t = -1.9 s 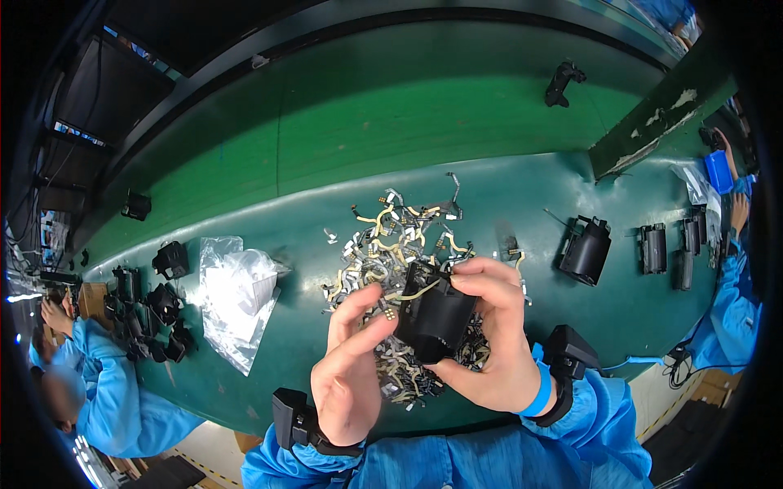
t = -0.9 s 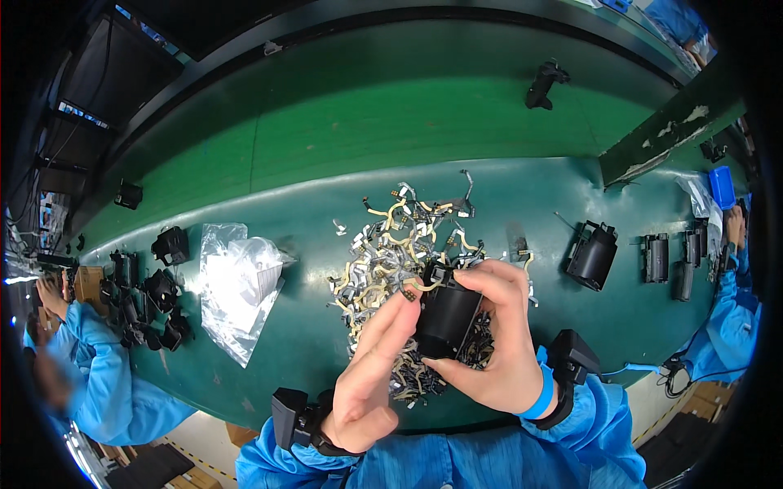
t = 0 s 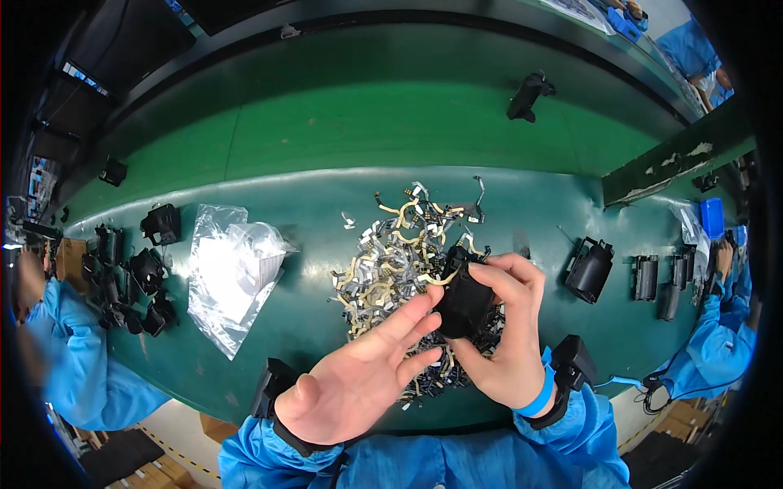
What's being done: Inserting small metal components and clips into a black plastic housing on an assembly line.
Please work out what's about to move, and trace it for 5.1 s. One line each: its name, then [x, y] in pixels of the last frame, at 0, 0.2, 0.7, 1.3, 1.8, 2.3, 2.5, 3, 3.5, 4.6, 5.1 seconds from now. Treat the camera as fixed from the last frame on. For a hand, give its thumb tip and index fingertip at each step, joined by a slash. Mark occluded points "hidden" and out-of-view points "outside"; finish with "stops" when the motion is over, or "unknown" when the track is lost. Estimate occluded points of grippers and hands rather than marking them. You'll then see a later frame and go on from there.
black plastic housing with ribbon cable: [465, 296] [467, 299] [456, 318] [454, 324] [448, 325] [434, 335] [420, 336] [431, 343] [442, 367] [436, 357] [433, 352]
left hand: [297, 375]/[425, 299] [278, 361]/[427, 303] [316, 399]/[418, 299] [397, 423]/[437, 311] [411, 405]/[431, 324] [453, 384]/[418, 328] [440, 375]/[403, 325] [432, 378]/[411, 334] [419, 419]/[407, 313] [423, 369]/[425, 350] [422, 366]/[416, 366]
right hand: [463, 336]/[479, 270] [463, 335]/[474, 263] [447, 357]/[468, 275] [442, 372]/[464, 279] [444, 370]/[450, 295] [439, 375]/[437, 322] [447, 383]/[444, 316] [473, 348]/[472, 331] [484, 345]/[482, 334] [454, 377]/[456, 337] [448, 389]/[446, 361]

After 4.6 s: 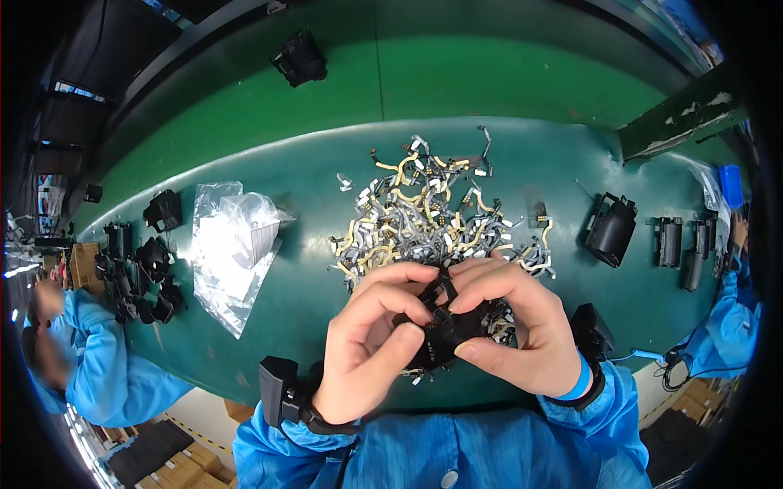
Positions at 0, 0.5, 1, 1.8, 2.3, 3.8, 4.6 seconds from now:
black plastic housing with ribbon cable: [440, 328] [434, 321] [432, 322] [436, 327] [436, 328] [431, 367] [422, 36]
left hand: [428, 341]/[428, 320] [426, 338]/[418, 338] [427, 351]/[414, 349] [429, 361]/[408, 352] [423, 362]/[393, 341] [400, 368]/[387, 353] [351, 314]/[338, 254]
right hand: [461, 350]/[461, 305] [456, 363]/[450, 333] [455, 366]/[454, 352] [452, 369]/[457, 356] [457, 362]/[458, 352] [429, 379]/[406, 337] [570, 38]/[595, 27]

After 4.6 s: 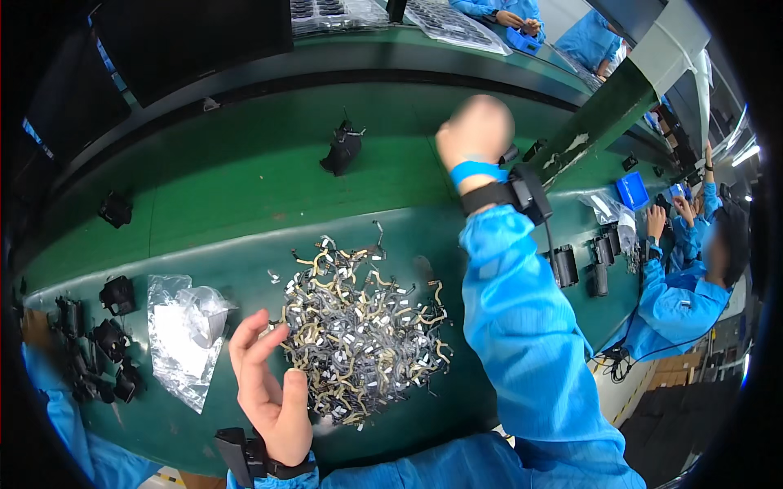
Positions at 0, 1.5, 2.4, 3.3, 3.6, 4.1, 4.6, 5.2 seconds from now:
black plastic housing with ribbon cable: [508, 154] [437, 175] [440, 261] stops
small dark flex cable with white connector: hidden hidden hidden hidden [402, 321] [375, 365] [368, 373] [381, 359]
left hand: [296, 372]/[280, 329] [375, 369]/[371, 363] [323, 359]/[317, 358] [313, 353]/[313, 342] [336, 366]/[332, 334] [352, 388]/[361, 379] [350, 378]/[349, 363] [355, 377]/[352, 365]
right hand: [451, 124]/[473, 109] [437, 192]/[448, 190] [369, 370]/[361, 360] [390, 347]/[380, 318] [404, 337]/[400, 301] [393, 380]/[376, 344] [376, 384]/[376, 368] [377, 377]/[380, 369]

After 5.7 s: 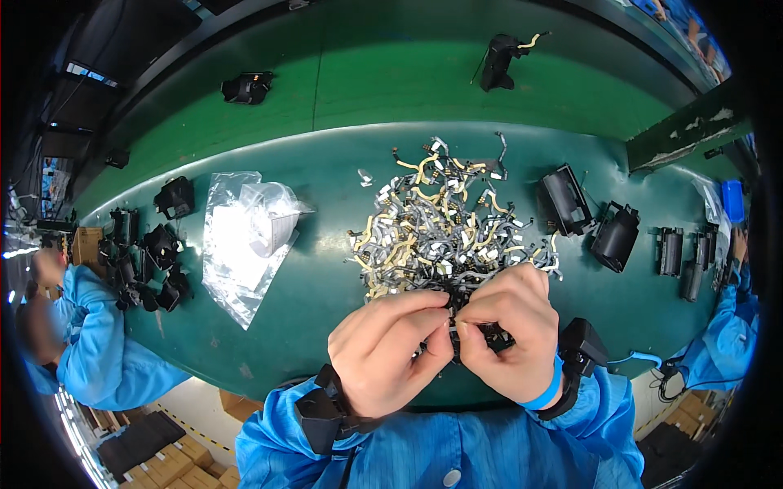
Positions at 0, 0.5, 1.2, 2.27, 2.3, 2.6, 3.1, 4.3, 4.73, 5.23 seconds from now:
black plastic housing with ribbon cable: [564, 200] [564, 200] [564, 200] [558, 185] [556, 184] [587, 180] [552, 188] [492, 250] [477, 264] [468, 276]
small dark flex cable with white connector: [454, 322] [519, 303] [478, 325] [383, 305] [382, 304] [383, 296] hidden hidden hidden hidden
left hand: [431, 324]/[436, 313] [236, 236]/[230, 232] [441, 360]/[467, 338] [373, 310]/[368, 304] [370, 308]/[364, 302] [366, 296]/[364, 292] [305, 348]/[345, 231] [412, 387]/[476, 270] [381, 368]/[448, 256] [428, 365]/[462, 263]
right hand: [464, 329]/[466, 322] [491, 318]/[497, 316] [482, 336]/[482, 343] [541, 196]/[597, 170] [543, 190]/[600, 165] [568, 190]/[627, 158] [535, 234]/[606, 164] [468, 302]/[548, 226] [462, 313]/[513, 233] [453, 328]/[506, 230]

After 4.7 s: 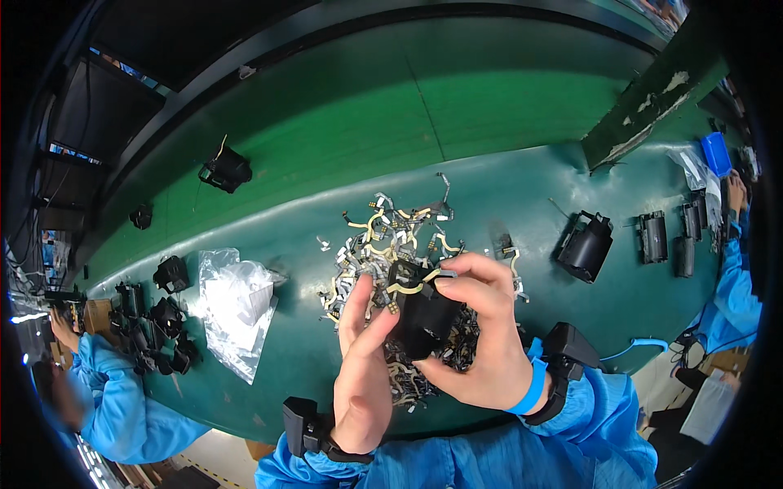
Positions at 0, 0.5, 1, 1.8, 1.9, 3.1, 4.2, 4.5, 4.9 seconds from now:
black plastic housing with ribbon cable: [423, 309] [418, 320] [409, 340] [426, 354] [426, 354] [405, 353] stops
left hand: [339, 408]/[391, 308] [378, 404]/[411, 310] [442, 379]/[390, 327] [435, 398]/[400, 340] [433, 402]/[399, 342] [403, 355]/[395, 362] [401, 376]/[388, 374] [407, 377]/[388, 376] [405, 371]/[380, 365]
right hand: [426, 350]/[442, 281] [418, 364]/[439, 278] [413, 375]/[388, 324] [461, 335]/[457, 325] [461, 337]/[455, 326] [427, 379]/[423, 350] [429, 390]/[431, 371] [427, 388]/[430, 371] [423, 384]/[429, 370]

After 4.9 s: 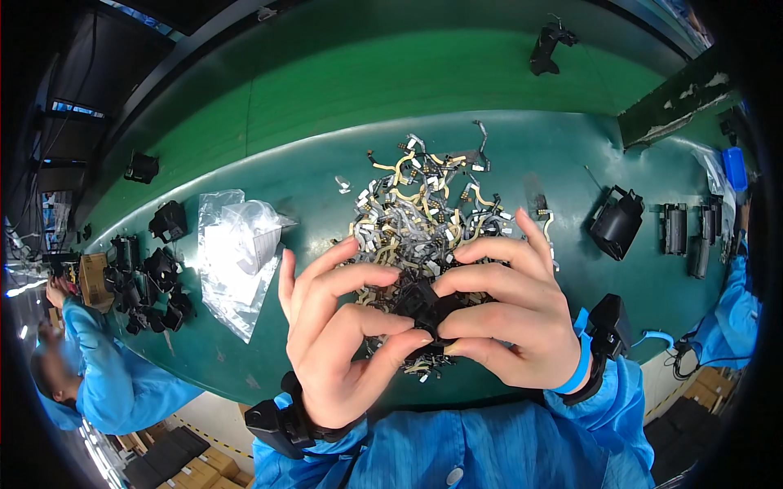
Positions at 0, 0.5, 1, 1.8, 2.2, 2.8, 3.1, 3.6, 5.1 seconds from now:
black plastic housing with ribbon cable: [427, 314] [430, 324] [431, 322] [536, 53] [495, 55] stops
small dark flex cable with white connector: hidden hidden hidden hidden hidden [471, 280] [483, 269] [478, 276] [445, 296]
left hand: [427, 336]/[401, 327] [414, 333]/[395, 319] [418, 334]/[409, 323] [332, 313]/[316, 247] [336, 316]/[329, 267] [404, 300]/[402, 258] [414, 299]/[404, 240] [437, 310]/[434, 255] [418, 312]/[422, 300]
right hand: [446, 352]/[455, 336] [449, 357]/[456, 337] [449, 356]/[447, 318] [538, 50]/[547, 25] [512, 215]/[533, 201] [483, 279]/[492, 275] [486, 281]/[505, 276] [489, 273]/[497, 272] [459, 311]/[455, 297]

